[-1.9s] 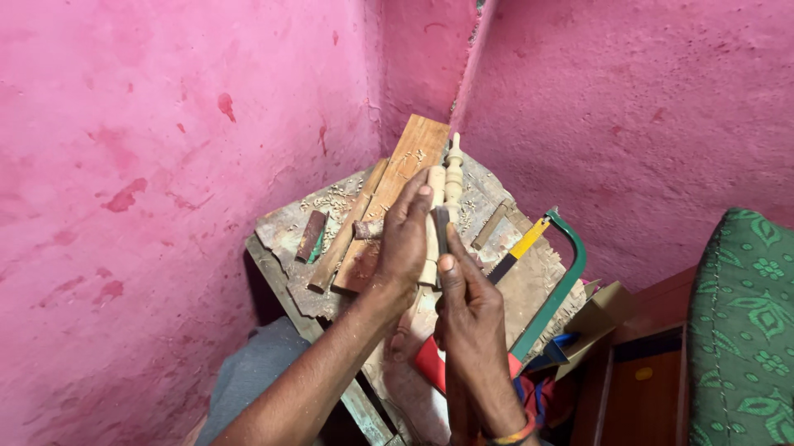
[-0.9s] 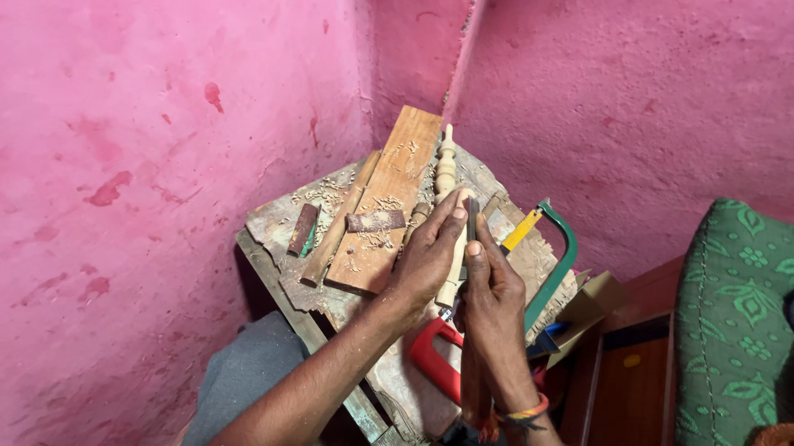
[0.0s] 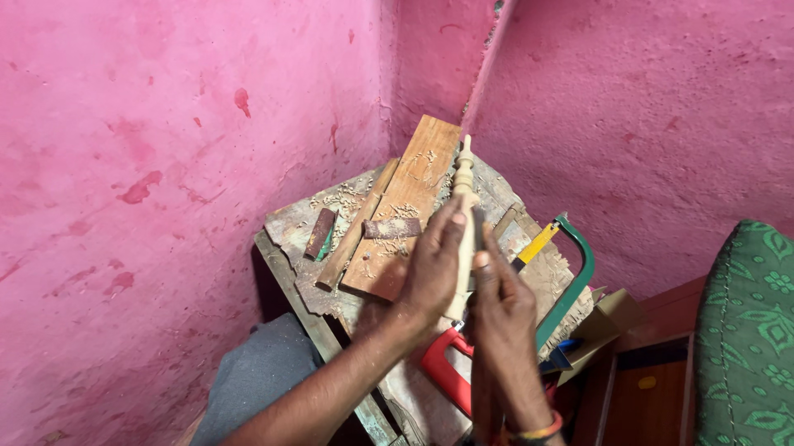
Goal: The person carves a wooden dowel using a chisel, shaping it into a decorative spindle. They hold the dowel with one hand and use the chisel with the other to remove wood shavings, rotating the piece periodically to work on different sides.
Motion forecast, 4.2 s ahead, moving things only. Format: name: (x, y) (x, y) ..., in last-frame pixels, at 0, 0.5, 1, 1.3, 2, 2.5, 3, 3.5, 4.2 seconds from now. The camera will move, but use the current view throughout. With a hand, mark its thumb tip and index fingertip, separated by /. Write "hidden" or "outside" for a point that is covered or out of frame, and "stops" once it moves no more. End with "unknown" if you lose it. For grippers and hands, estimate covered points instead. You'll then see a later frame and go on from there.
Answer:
pale wooden dowel: (464, 256) (455, 250) (426, 211) (438, 228) (505, 299) (451, 230) (435, 230) (490, 297) (460, 248)
wooden-handled chisel: (479, 234) (468, 244) (435, 247) (449, 246) (566, 211) (477, 239) (447, 243) (532, 225) (475, 239)
left hand: (461, 219)/(472, 201) (455, 205)/(464, 190) (413, 176)/(430, 168) (428, 188)/(446, 177) (502, 244)/(517, 234) (447, 190)/(466, 186) (427, 184)/(440, 168) (498, 232)/(513, 219) (461, 203)/(479, 194)
right hand: (482, 257)/(487, 232) (468, 270)/(473, 239) (442, 278)/(446, 249) (451, 274)/(458, 243) (557, 227)/(548, 212) (481, 265)/(486, 232) (445, 273)/(454, 238) (530, 226)/(520, 221) (478, 269)/(485, 239)

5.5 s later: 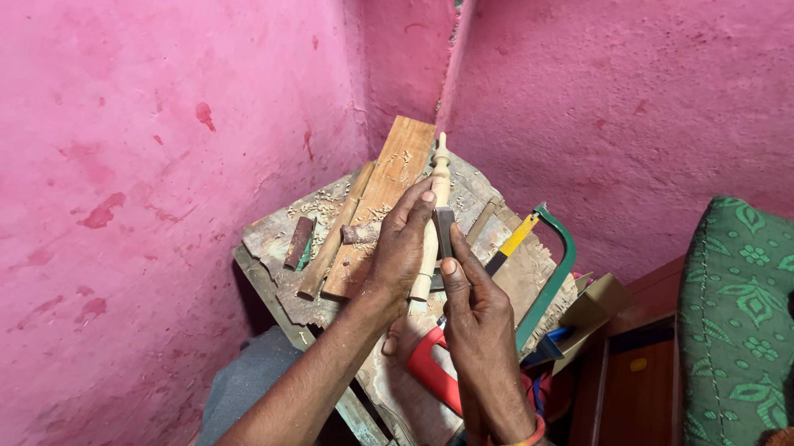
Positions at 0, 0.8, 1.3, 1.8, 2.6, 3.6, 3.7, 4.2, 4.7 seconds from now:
pale wooden dowel: (431, 239) (443, 254) (387, 217) (414, 243) (397, 223) (448, 265) (430, 249) (384, 214) (412, 243)
wooden-handled chisel: (445, 237) (505, 225) (397, 254) (422, 244) (408, 247) (494, 221) (467, 224) (394, 256) (424, 241)
left hand: (429, 196)/(441, 181) (447, 211)/(462, 207) (370, 175)/(388, 164) (401, 196)/(419, 186) (390, 177)/(409, 179) (446, 222)/(465, 217) (424, 206)/(443, 203) (374, 171)/(385, 161) (407, 199)/(422, 187)
right hand: (445, 267)/(454, 233) (506, 252)/(509, 223) (399, 285)/(407, 249) (424, 272)/(433, 240) (416, 275)/(420, 243) (496, 246)/(499, 218) (472, 255)/(475, 224) (398, 285)/(405, 251) (427, 263)/(435, 230)

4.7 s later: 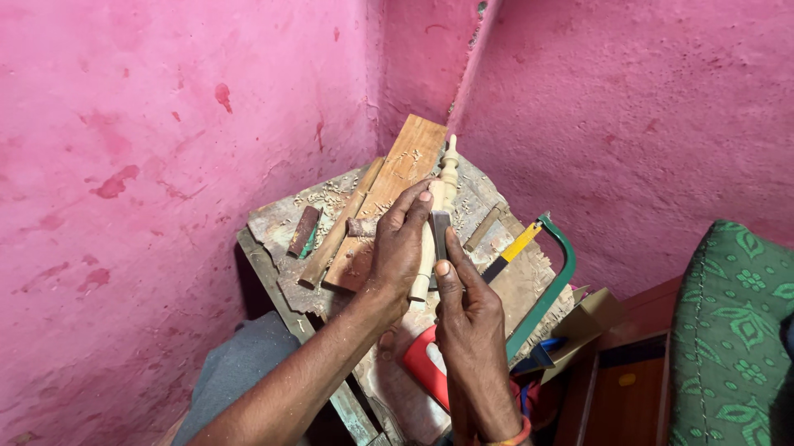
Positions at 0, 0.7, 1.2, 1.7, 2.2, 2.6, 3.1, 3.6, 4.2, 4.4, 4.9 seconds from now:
pale wooden dowel: (428, 242) (410, 214) (411, 215) (456, 269) (417, 220) (397, 208) (445, 254) (436, 234) (393, 210) (397, 213) (393, 201)
wooden-handled chisel: (440, 240) (424, 244) (418, 245) (478, 231) (448, 240) (401, 252) (464, 234) (468, 231) (399, 253) (403, 251) (409, 251)
left hand: (428, 197)/(442, 187) (406, 172)/(417, 164) (405, 179)/(420, 164) (457, 223)/(473, 209) (411, 173)/(429, 168) (391, 161)/(407, 156) (447, 202)/(464, 198) (438, 189)/(463, 195) (386, 167)/(404, 166) (385, 173)/(405, 173) (382, 154)/(399, 155)
right hand: (443, 263)/(452, 231) (430, 275)/(433, 240) (418, 276)/(426, 241) (480, 253)/(485, 226) (451, 269)/(455, 233) (401, 275)/(409, 239) (476, 254)/(482, 227) (470, 261)/(474, 226) (405, 283)/(412, 247) (406, 283)/(413, 249) (413, 280)/(418, 248)

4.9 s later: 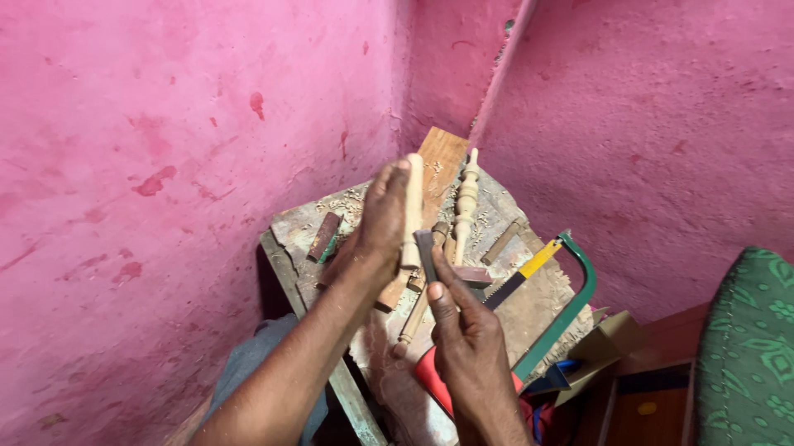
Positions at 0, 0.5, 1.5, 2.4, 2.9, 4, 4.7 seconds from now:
pale wooden dowel: (413, 212) (426, 241) (437, 248) (437, 244) (482, 308) (536, 280) (518, 337)
wooden-handled chisel: (428, 261) (441, 252) (449, 253) (449, 256) (518, 234) (574, 318) (572, 311)
left hand: (405, 166)/(421, 167) (418, 186)/(434, 189) (435, 197)/(451, 195) (436, 192)/(449, 194) (492, 242)/(501, 246) (480, 232)/(493, 238) (554, 309)/(559, 318)
right hand: (432, 290)/(437, 259) (441, 279)/(445, 249) (450, 280)/(459, 252) (448, 281)/(458, 251) (516, 249)/(522, 223) (603, 268)/(593, 260) (588, 262)/(604, 243)

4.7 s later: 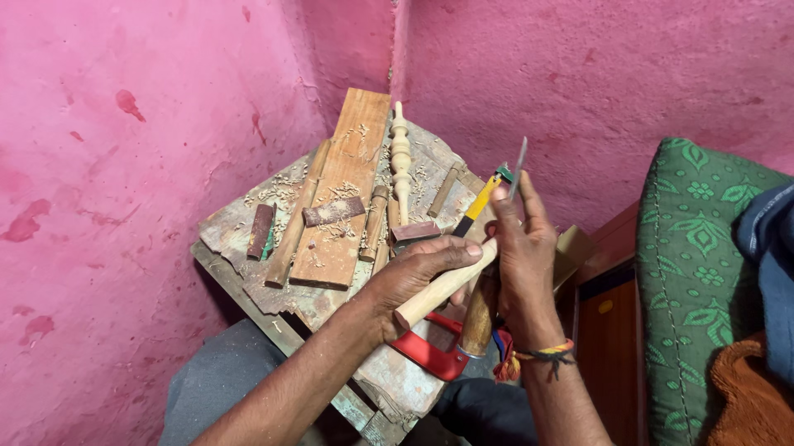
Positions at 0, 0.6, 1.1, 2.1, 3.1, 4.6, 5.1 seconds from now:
pale wooden dowel: (447, 284) (320, 179) (324, 189) (334, 193) (361, 213) (395, 242) (321, 191)
wooden-handled chisel: (496, 245) (339, 228) (336, 232) (349, 220) (376, 207) (412, 193) (334, 233)
left hand: (473, 248)/(484, 255) (306, 136)/(321, 120) (304, 143)/(316, 125) (314, 151)/(326, 136) (344, 168)/(357, 153) (392, 196)/(407, 180) (299, 152)/(313, 136)
right hand: (499, 193)/(515, 171) (346, 263)/(351, 219) (340, 266)/(347, 228) (356, 250)/(362, 216) (379, 237)/(386, 206) (418, 219)/(423, 196) (340, 263)/(345, 231)

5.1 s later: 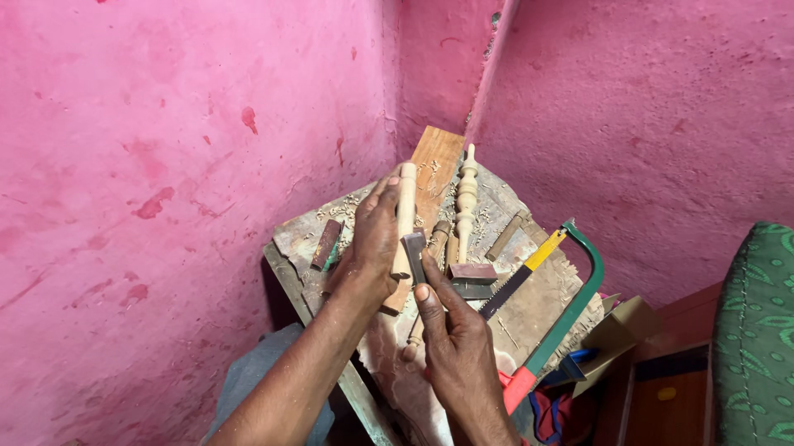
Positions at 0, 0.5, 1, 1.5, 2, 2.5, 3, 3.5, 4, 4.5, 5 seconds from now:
pale wooden dowel: (404, 221) (417, 237) (455, 276) (435, 242) (435, 241) (445, 254) (446, 263) (442, 254) (451, 271) (452, 269) (462, 288)
wooden-handled chisel: (416, 263) (430, 256) (469, 239) (447, 253) (446, 251) (457, 250) (461, 247) (456, 252) (467, 242) (469, 243) (481, 235)
left hand: (393, 182)/(406, 169) (403, 195)/(417, 183) (453, 229)/(472, 217) (435, 203)/(446, 194) (431, 199)/(441, 189) (443, 209)/(460, 200) (447, 219)/(466, 212) (441, 206)/(452, 196) (451, 219)/(468, 217) (449, 213)/(466, 209) (464, 230)/(481, 227)
right hand: (420, 292)/(424, 262) (430, 286)/(439, 255) (473, 255)/(482, 227) (455, 269)/(463, 236) (449, 283)/(455, 253) (468, 274)/(473, 252) (469, 265)/(470, 240) (455, 278)/(463, 253) (468, 271)/(474, 248) (461, 274)/(467, 247) (478, 262)/(483, 234)

